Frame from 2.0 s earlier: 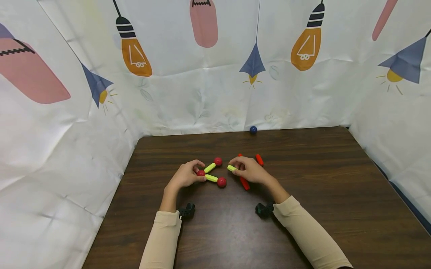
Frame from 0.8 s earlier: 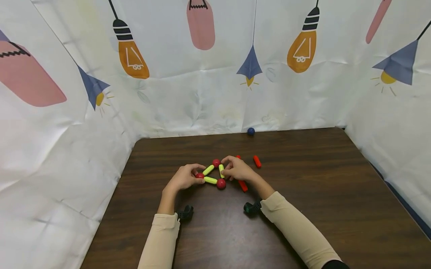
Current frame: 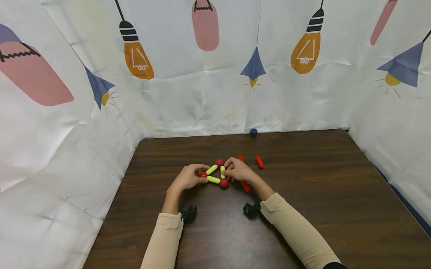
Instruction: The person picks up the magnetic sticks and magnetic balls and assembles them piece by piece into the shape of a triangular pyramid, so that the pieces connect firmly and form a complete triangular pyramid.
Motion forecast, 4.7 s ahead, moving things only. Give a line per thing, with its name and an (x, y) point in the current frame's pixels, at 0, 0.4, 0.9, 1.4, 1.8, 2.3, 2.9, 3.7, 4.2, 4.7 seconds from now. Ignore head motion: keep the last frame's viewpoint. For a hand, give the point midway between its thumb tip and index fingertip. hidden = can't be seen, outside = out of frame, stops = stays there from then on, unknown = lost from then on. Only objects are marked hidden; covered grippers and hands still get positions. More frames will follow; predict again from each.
red magnetic ball: (224, 183) (224, 183) (224, 183) (225, 181) (228, 180) (231, 179) stops
red magnetic stick: (259, 162) (259, 162) (259, 162) (259, 162) (259, 162) (259, 162) (258, 161) (237, 159) (225, 157) (221, 157)
right hand: (216, 172) (217, 172) (226, 165) (248, 156) (259, 153) (254, 160) (252, 160) (229, 160) (218, 157) (213, 157)

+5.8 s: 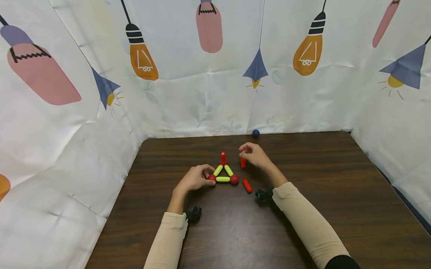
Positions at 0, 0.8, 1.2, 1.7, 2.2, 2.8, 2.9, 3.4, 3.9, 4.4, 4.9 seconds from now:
red magnetic ball: (211, 179) (212, 178) (212, 178) (212, 177) (213, 177) (216, 179) (216, 179) (219, 180) (219, 180) (223, 177) (237, 173)
red magnetic ball: (224, 163) (224, 163) (224, 162) (221, 161) (219, 160) (219, 160) (219, 160) (219, 161) (219, 161) (228, 158) (243, 156)
red magnetic ball: (234, 180) (235, 179) (235, 179) (234, 176) (234, 173) (235, 172) (235, 171) (237, 171) (237, 171) (243, 171) (258, 170)
yellow-green magnetic stick: (218, 170) (218, 170) (219, 170) (216, 169) (216, 169) (218, 169) (218, 169) (219, 170) (219, 170) (226, 167) (240, 164)
yellow-green magnetic stick: (223, 179) (223, 179) (223, 179) (222, 177) (224, 175) (226, 174) (226, 174) (228, 175) (228, 175) (233, 173) (248, 171)
yellow-green magnetic stick: (228, 170) (229, 170) (229, 170) (227, 168) (226, 166) (227, 165) (227, 165) (228, 165) (228, 165) (235, 164) (250, 162)
red magnetic stick: (223, 158) (223, 157) (223, 157) (220, 156) (218, 155) (218, 155) (218, 155) (218, 155) (219, 155) (227, 153) (244, 150)
red magnetic stick: (243, 163) (243, 162) (241, 162) (243, 162) (241, 162) (236, 163) (236, 163) (236, 164) (237, 164) (243, 165) (259, 163)
right hand: (234, 153) (237, 160) (236, 163) (238, 165) (235, 164) (229, 165) (229, 165) (230, 166) (230, 167) (236, 171) (250, 170)

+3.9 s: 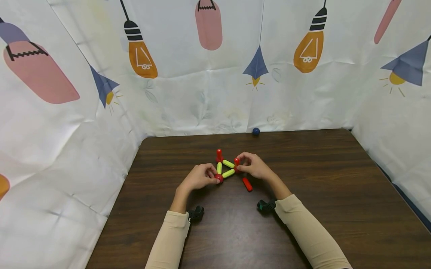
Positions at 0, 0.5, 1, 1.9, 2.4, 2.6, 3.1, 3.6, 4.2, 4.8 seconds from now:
red magnetic ball: (219, 179) (223, 176) (237, 172) (254, 172) (252, 172) (250, 171) (239, 169) (237, 173) stops
red magnetic ball: (220, 159) (228, 157) (244, 155) (263, 155) (261, 155) (258, 154) (248, 153) (245, 155) stops
red magnetic ball: (238, 170) (244, 170) (258, 168) (277, 171) (275, 171) (272, 170) (261, 168) (259, 169) stops
yellow-green magnetic stick: (220, 168) (226, 166) (241, 162) (258, 162) (257, 162) (254, 162) (243, 160) (241, 163) stops
yellow-green magnetic stick: (228, 173) (233, 172) (248, 170) (266, 170) (264, 170) (261, 171) (249, 168) (248, 170) stops
yellow-green magnetic stick: (228, 164) (235, 163) (250, 161) (269, 161) (267, 162) (264, 162) (254, 159) (251, 162) stops
red magnetic stick: (219, 154) (227, 152) (244, 149) (264, 149) (262, 149) (259, 149) (248, 147) (245, 150) stops
red magnetic stick: (237, 163) (244, 163) (259, 162) (278, 164) (276, 164) (273, 163) (261, 161) (259, 163) stops
red magnetic stick: (247, 184) (247, 184) (247, 184) (248, 184) (237, 182) (233, 181) (225, 170) (229, 164) (234, 166) (235, 167)
left hand: (211, 180) (216, 176) (229, 173) (241, 182) (233, 183) (229, 182) (220, 170) (222, 165) (227, 168) (229, 168)
right hand: (230, 166) (236, 169) (251, 168) (270, 169) (268, 169) (265, 169) (254, 167) (251, 169) stops

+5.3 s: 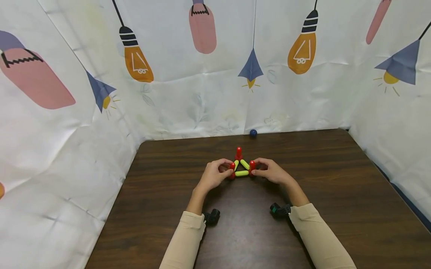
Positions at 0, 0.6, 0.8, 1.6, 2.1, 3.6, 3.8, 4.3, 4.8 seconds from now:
red magnetic ball: (232, 176) (231, 177) (230, 177) (231, 181) (233, 185) (235, 190) stops
red magnetic ball: (239, 158) (238, 158) (238, 158) (236, 162) (233, 165) hidden hidden (230, 169) (228, 170)
yellow-green magnetic stick: (236, 164) (236, 164) (236, 164) (233, 170) (232, 173) stops
yellow-green magnetic stick: (245, 164) (244, 165) (244, 165) (242, 168) (241, 169) stops
red magnetic stick: (239, 152) (239, 152) (238, 152) (236, 156) (233, 159) (234, 165) stops
red magnetic stick: (232, 169) (232, 168) (232, 170) (234, 171) (235, 175) (236, 179) stops

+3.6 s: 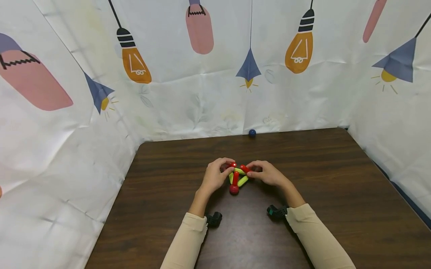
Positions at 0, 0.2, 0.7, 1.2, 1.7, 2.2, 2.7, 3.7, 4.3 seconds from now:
blue magnetic ball: (252, 133) (252, 133) (252, 133) (252, 133) (252, 133) (252, 133) (252, 133) (251, 137) (252, 148)
left hand: (229, 167) (228, 166) (231, 170) (230, 171) (220, 173) stops
right hand: (240, 173) (241, 174) (242, 174) (245, 174) (245, 172) (256, 164) (253, 147) (242, 139) (245, 149)

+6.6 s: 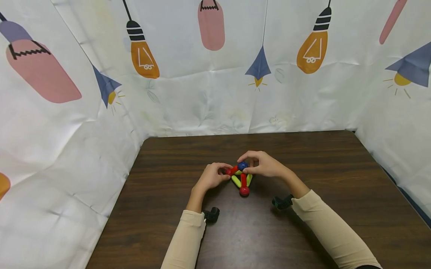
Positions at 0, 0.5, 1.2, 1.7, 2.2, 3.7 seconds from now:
right hand: (235, 168) (235, 170) (236, 169) (240, 168) (249, 168) (250, 166)

